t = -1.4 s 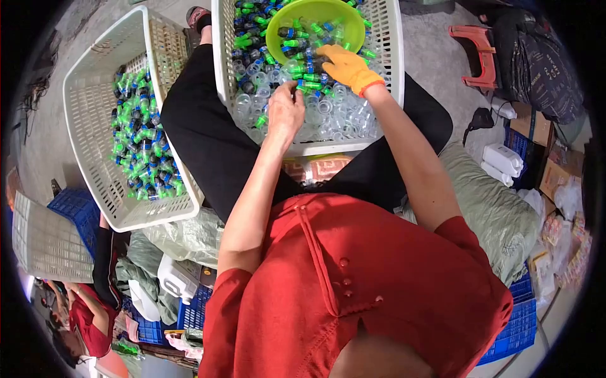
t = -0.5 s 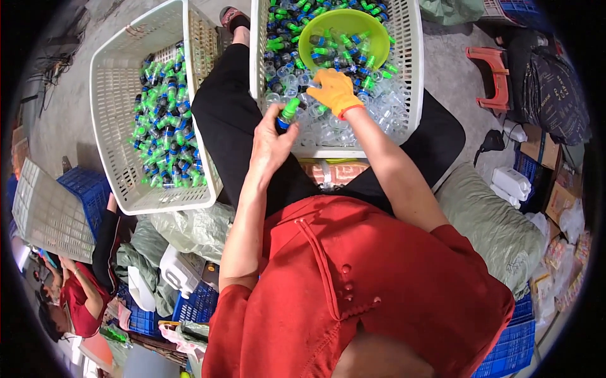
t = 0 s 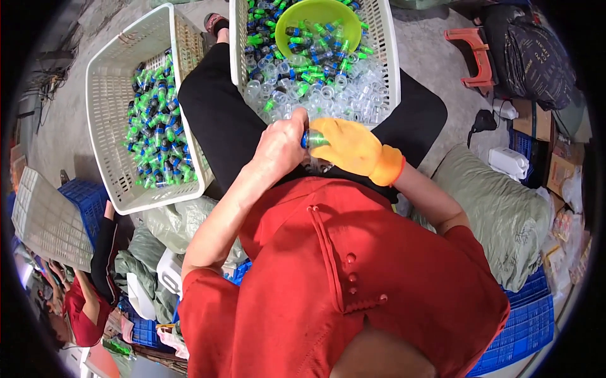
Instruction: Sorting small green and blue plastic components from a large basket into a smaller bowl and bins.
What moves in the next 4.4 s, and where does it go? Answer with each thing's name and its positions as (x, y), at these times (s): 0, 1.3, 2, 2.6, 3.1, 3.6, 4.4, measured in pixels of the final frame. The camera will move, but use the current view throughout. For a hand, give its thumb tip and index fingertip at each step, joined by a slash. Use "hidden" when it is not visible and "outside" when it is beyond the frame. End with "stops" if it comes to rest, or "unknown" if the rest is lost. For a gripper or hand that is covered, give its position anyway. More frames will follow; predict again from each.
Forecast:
green and blue plastic component: (313, 140) (276, 80) (268, 73) (282, 108) (287, 143) hidden hidden
green and blue plastic component: hidden hidden (303, 78) (318, 123) (304, 136) hidden hidden
left hand: (305, 146)/(301, 131) (279, 90)/(271, 83) (294, 74)/(297, 72) (306, 117)/(308, 116) (298, 133)/(297, 125) (205, 93)/(193, 82) (310, 148)/(313, 124)
right hand: (320, 147)/(313, 125) (311, 71)/(311, 67) (346, 78)/(339, 71) (328, 127)/(323, 110) (308, 142)/(302, 135) (340, 85)/(333, 75) (339, 133)/(332, 121)

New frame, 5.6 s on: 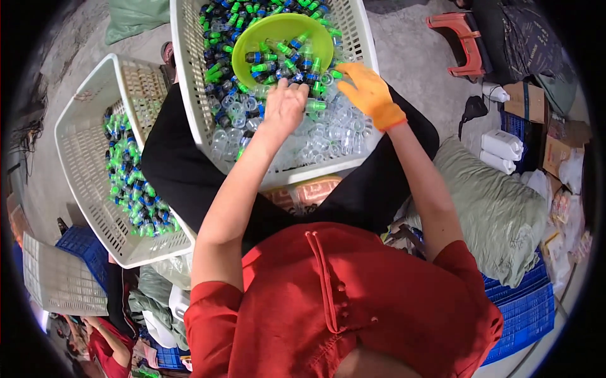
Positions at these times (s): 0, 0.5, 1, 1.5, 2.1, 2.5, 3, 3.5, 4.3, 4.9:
green and blue plastic component: (314, 106) (312, 133) (319, 160) (312, 108) (241, 139) (226, 170) (241, 174) (245, 159) (229, 189) hidden
green and blue plastic component: hidden hidden hidden hidden (288, 141) (278, 165) (282, 178) (278, 169) hidden hidden
clear plastic cap: hidden hidden hidden hidden (326, 126) (288, 162) (286, 177) (282, 169) hidden hidden
left hand: (294, 98)/(299, 91) (301, 140)/(298, 130) (299, 151)/(296, 146) (295, 100)/(297, 93) (269, 140)/(271, 131) (257, 166)/(257, 154) (267, 172)/(266, 163) (262, 157)/(262, 156) (236, 177)/(229, 173) (155, 171)/(141, 161)
right hand: (340, 86)/(341, 64) (331, 121)/(315, 106) (321, 175)/(315, 158) (330, 78)/(325, 65) (316, 147)/(313, 122) (300, 185)/(293, 154) (293, 188)/(274, 165) (284, 176)/(269, 156) (255, 185)/(248, 159) (340, 155)/(334, 137)

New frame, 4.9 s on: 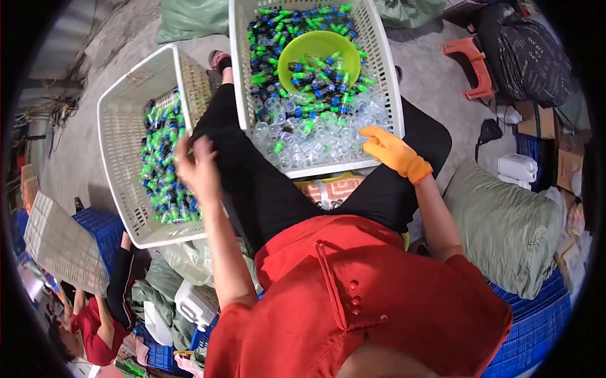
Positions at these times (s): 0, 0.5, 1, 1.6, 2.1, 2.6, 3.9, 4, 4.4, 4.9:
green and blue plastic component: hidden hidden (342, 108) (339, 152) (332, 138) (336, 159) (342, 173) (344, 166) (330, 90) (316, 94)
left hand: (200, 144)/(187, 135) (300, 109)/(301, 100) (344, 118)/(333, 112) (329, 161)/(331, 146) (327, 150)/(323, 137) (320, 163)/(316, 150) (326, 176)/(324, 159) (327, 166)/(326, 153) (317, 90)/(317, 87) (324, 108)/(321, 100)
right hand: (365, 151)/(360, 136) (381, 111)/(380, 100) (360, 96)/(358, 89) (357, 159)/(349, 141) (342, 148)/(335, 124) (335, 172)/(331, 150) (338, 185)/(337, 165) (340, 174)/(338, 155) (327, 112)/(322, 102) (361, 121)/(358, 106)

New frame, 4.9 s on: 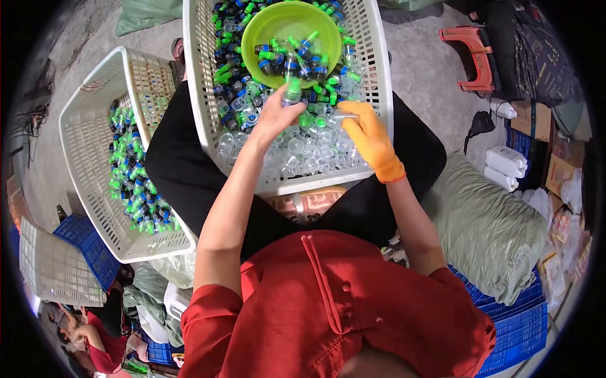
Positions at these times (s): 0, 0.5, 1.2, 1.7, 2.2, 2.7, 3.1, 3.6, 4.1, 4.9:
green and blue plastic component: (293, 92) (266, 153) (276, 186) (135, 221) hidden hidden hidden hidden hidden hidden
green and blue plastic component: (305, 117) (312, 169) (302, 184) hidden hidden hidden hidden hidden hidden hidden
green and blue plastic component: hidden hidden hidden hidden hidden hidden hidden hidden (270, 143) (322, 196)
clear plastic cap: (343, 115) (320, 168) hidden hidden hidden hidden hidden hidden hidden hidden
left hand: (301, 109)/(298, 98) (294, 164)/(295, 160) (287, 186)/(277, 179) (143, 218)/(127, 219) (289, 111)/(282, 104) (288, 99)/(285, 93) (335, 89)/(337, 87) (326, 99)/(321, 90) (274, 141)/(273, 145) (320, 208)/(314, 182)
right hand: (345, 131)/(342, 112) (321, 180)/(319, 156) (306, 191)/(300, 172) (288, 189)/(279, 164) (347, 83)/(347, 71) (355, 99)/(357, 85) (364, 116)/(364, 95) (356, 99)/(354, 70) (294, 166)/(280, 146) (328, 216)/(311, 197)

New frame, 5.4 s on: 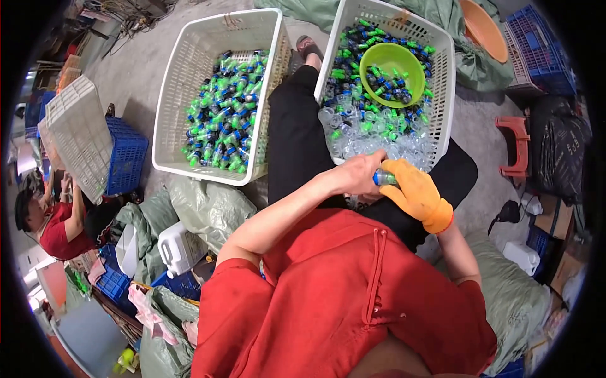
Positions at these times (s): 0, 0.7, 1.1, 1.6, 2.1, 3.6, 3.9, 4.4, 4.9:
green and blue plastic component: (384, 178) (373, 179) (376, 167) (310, 116) hidden hidden hidden hidden hidden
green and blue plastic component: hidden hidden hidden hidden hidden (375, 188) (372, 181) (358, 128) (339, 96)
left hand: (378, 195)/(381, 165) (365, 192)/(367, 167) (365, 159)/(372, 137) (300, 122)/(301, 98) (377, 92)/(377, 87) (363, 186)/(369, 168) (359, 180)/(363, 166) (342, 125)/(344, 123) (345, 112)/(347, 102)
right hand: (389, 193)/(388, 172) (369, 194)/(373, 167) (373, 173)/(379, 160) (378, 145)/(377, 128) (432, 111)/(434, 107) (372, 198)/(378, 183) (367, 189)/(374, 172) (372, 136)/(368, 124) (405, 141)/(406, 131)

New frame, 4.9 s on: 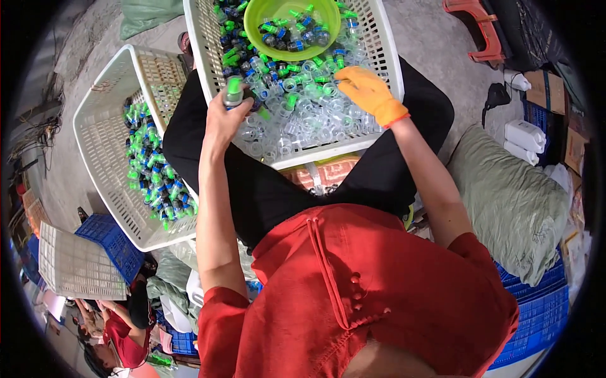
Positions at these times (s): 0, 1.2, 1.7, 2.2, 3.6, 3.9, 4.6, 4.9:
green and blue plastic component: (233, 92) (258, 143) (157, 218) hidden hidden hidden hidden hidden
green and blue plastic component: (259, 108) (300, 153) (188, 186) hidden hidden hidden hidden hidden
left hand: (250, 106)/(247, 91) (284, 143)/(286, 138) (175, 196)/(167, 190) (223, 191)/(240, 162) unknown
right hand: (341, 87)/(336, 75) (305, 159)/(301, 141) (297, 182)/(281, 160) (468, 97)/(442, 67) (461, 91)/(444, 65) (462, 89)/(444, 63) (462, 88)/(444, 63) (466, 91)/(448, 65)

